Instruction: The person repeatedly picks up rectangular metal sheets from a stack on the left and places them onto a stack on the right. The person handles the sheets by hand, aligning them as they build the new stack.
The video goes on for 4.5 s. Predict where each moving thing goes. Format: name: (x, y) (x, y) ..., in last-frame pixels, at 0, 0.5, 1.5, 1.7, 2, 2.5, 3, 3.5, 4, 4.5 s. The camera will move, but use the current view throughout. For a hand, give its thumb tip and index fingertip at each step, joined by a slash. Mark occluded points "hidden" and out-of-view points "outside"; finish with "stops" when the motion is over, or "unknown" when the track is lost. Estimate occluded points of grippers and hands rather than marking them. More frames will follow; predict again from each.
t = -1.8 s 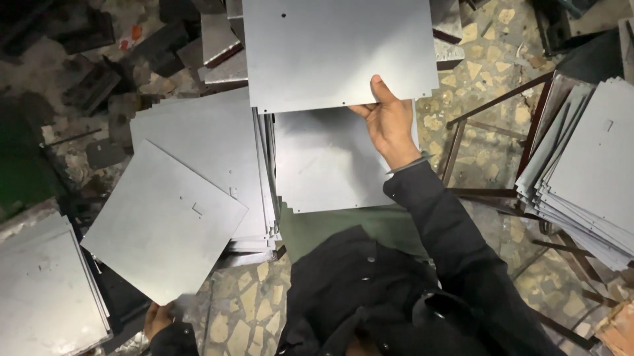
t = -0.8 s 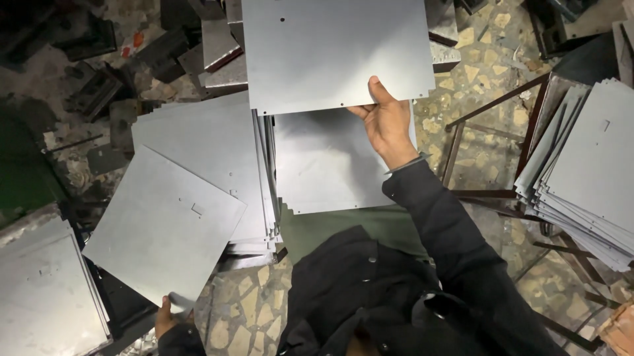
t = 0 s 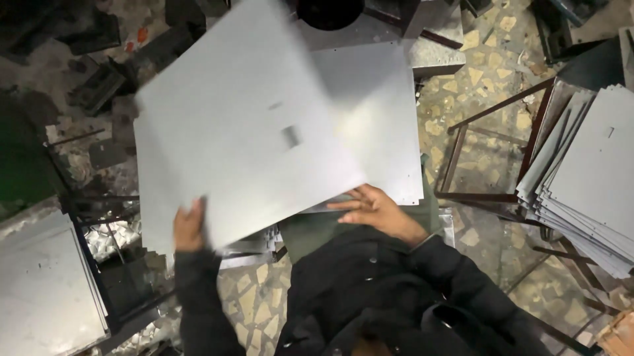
grey punched metal sheet: (248, 124) (336, 46) (341, 33) (342, 28) (342, 31) (324, 123) (349, 63) (337, 32) (342, 29) (347, 63)
grey punched metal sheet: (158, 193) (158, 193) (158, 193) (158, 193) (158, 193) (158, 193) (158, 193) (158, 193) (158, 193) (169, 222)
left hand: (196, 216)/(200, 200) (261, 65)/(261, 62) (245, 66)/(267, 74) (304, 127)/(302, 114) (323, 94)/(319, 80) (226, 101)/(247, 77) (266, 118)/(275, 111) (252, 75)/(254, 69) (177, 135)/(156, 137) (122, 284)/(145, 298)
right hand: (343, 215)/(341, 193) (361, 99)/(354, 95) (370, 68)/(373, 71) (371, 67)/(374, 70) (372, 93)/(374, 77) (448, 149)/(458, 138) (382, 117)/(395, 97) (370, 72)/(380, 62) (378, 65)/(388, 56) (380, 136)/(369, 152)

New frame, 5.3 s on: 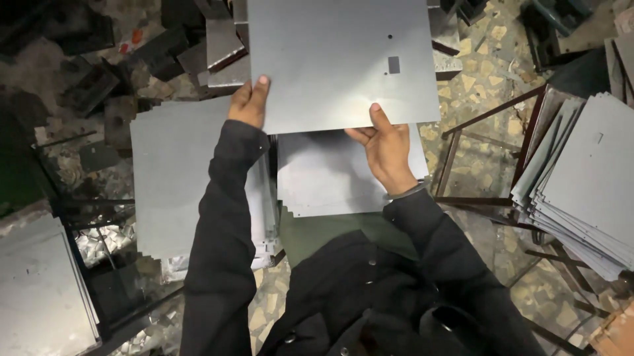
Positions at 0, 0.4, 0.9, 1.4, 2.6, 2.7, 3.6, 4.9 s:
grey punched metal sheet: (342, 54) (345, 27) (349, 26) (343, 35) (339, 39) (343, 38) (343, 34) (348, 151)
grey punched metal sheet: (183, 178) (183, 178) (183, 178) (183, 178) (183, 178) (183, 178) (188, 189) (345, 31)
left hand: (266, 76)/(258, 79) (264, 53)/(255, 59) (258, 94)/(268, 91) (320, 96)/(320, 91) (255, 77)/(250, 78) (258, 78)/(257, 77) (143, 240)/(124, 263) (269, 63)/(254, 71)
right hand: (375, 110)/(373, 111) (375, 82)/(370, 85) (376, 82)/(376, 84) (402, 117)/(388, 112) (358, 87)/(365, 79) (359, 76)/(366, 71) (363, 77)/(364, 76) (378, 75)/(370, 76)

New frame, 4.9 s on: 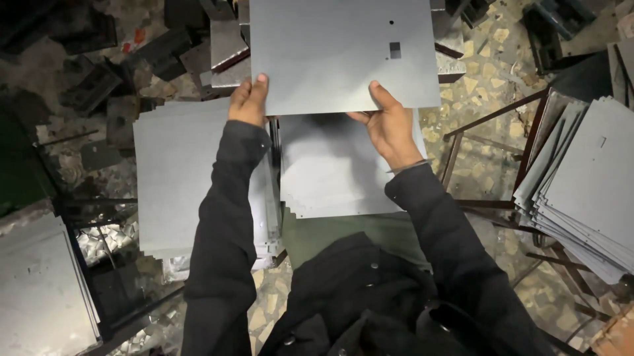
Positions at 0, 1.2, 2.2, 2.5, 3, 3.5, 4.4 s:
grey punched metal sheet: (342, 44) (345, 43) (343, 42) (327, 109) (342, 55) (346, 36) (345, 41)
left hand: (267, 72)/(252, 79) (335, 126)/(326, 101) (329, 105)/(315, 97) (198, 111)/(223, 97) (257, 99)/(253, 82) (262, 64)/(251, 63) (260, 73)/(257, 71)
right hand: (376, 84)/(368, 85) (377, 85)/(376, 85) (408, 124)/(388, 112) (441, 128)/(423, 111) (390, 117)/(389, 104) (394, 76)/(394, 71) (376, 98)/(372, 107)

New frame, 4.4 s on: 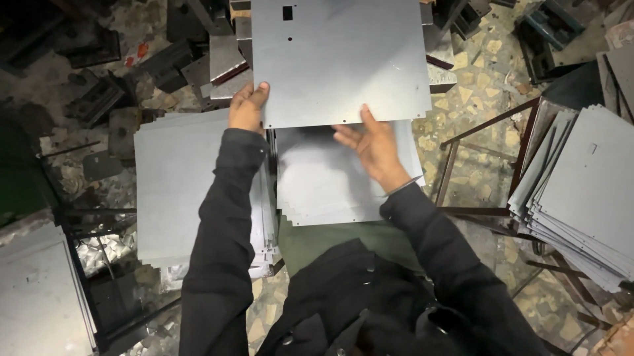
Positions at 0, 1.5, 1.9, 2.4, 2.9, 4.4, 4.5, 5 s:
grey punched metal sheet: (341, 53) (339, 163) stops
grey punched metal sheet: (186, 186) (333, 61) (338, 47) (341, 45) (341, 48) (323, 109) (323, 104) (330, 56)
left hand: (259, 85)/(256, 83) (257, 96)/(249, 95) (260, 84)/(249, 86) (297, 134)/(287, 113) (329, 127)/(315, 101) (230, 107)/(250, 99) (216, 107)/(246, 101) (253, 103)/(256, 101)
right hand: (371, 107)/(367, 116) (370, 102)/(364, 98) (373, 86)/(368, 89) (371, 86)/(372, 87) (370, 87)/(371, 90) (403, 159)/(398, 136) (395, 163)/(391, 143) (360, 110)/(361, 98)

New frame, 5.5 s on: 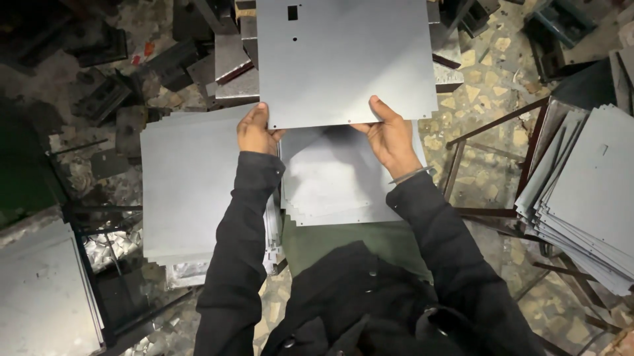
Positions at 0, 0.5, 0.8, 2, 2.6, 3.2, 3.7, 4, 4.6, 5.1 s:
grey punched metal sheet: (346, 52) (348, 50) (343, 65) (344, 147) stops
grey punched metal sheet: (195, 183) (205, 184) (174, 242) (350, 40) (350, 30) (360, 54) (355, 84) (356, 63) (354, 41) (359, 35)
grey punched metal sheet: hidden hidden (203, 162) (203, 162) (203, 162) (203, 162) (203, 162) (203, 162) (203, 162) (211, 172)
left hand: (259, 104)/(265, 103) (178, 197)/(148, 206) (128, 294)/(146, 312) (266, 52)/(259, 55) (253, 63)/(261, 83) (329, 123)/(320, 105) (217, 83)/(265, 68) (279, 97)/(275, 88) (276, 68)/(266, 69) (175, 189)/(151, 202)
right hand: (375, 100)/(374, 95) (379, 97)/(378, 92) (382, 136)/(373, 147) (377, 89)/(373, 92) (377, 82)/(379, 84) (398, 133)/(404, 116) (402, 148)/(400, 138) (371, 130)/(374, 116) (359, 96)/(364, 87) (361, 94)/(366, 86)

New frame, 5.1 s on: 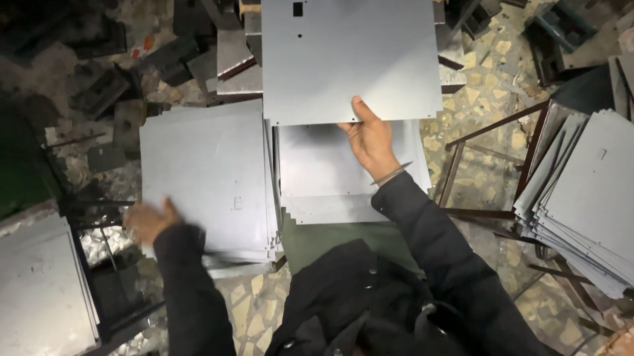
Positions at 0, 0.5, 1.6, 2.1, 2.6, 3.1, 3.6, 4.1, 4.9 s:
grey punched metal sheet: (351, 51) (347, 80) (351, 153) stops
grey punched metal sheet: (204, 180) (187, 216) (355, 49) (354, 50) (351, 50) (380, 142) (360, 75) (353, 51) (352, 56)
left hand: (168, 196)/(143, 208) (132, 272)/(141, 273) (272, 69)/(262, 74) (247, 70)/(258, 86) (334, 106)/(336, 107) (277, 120)/(281, 116) (261, 122)/(274, 102) (274, 84)/(273, 76) (219, 162)/(221, 155)
right hand: (356, 105)/(361, 97) (369, 149)/(349, 156) (368, 96)/(361, 96) (369, 96)/(364, 96) (371, 123)/(369, 113) (469, 131)/(464, 113) (390, 140)/(394, 124) (380, 93)/(383, 86) (379, 103)/(376, 101)

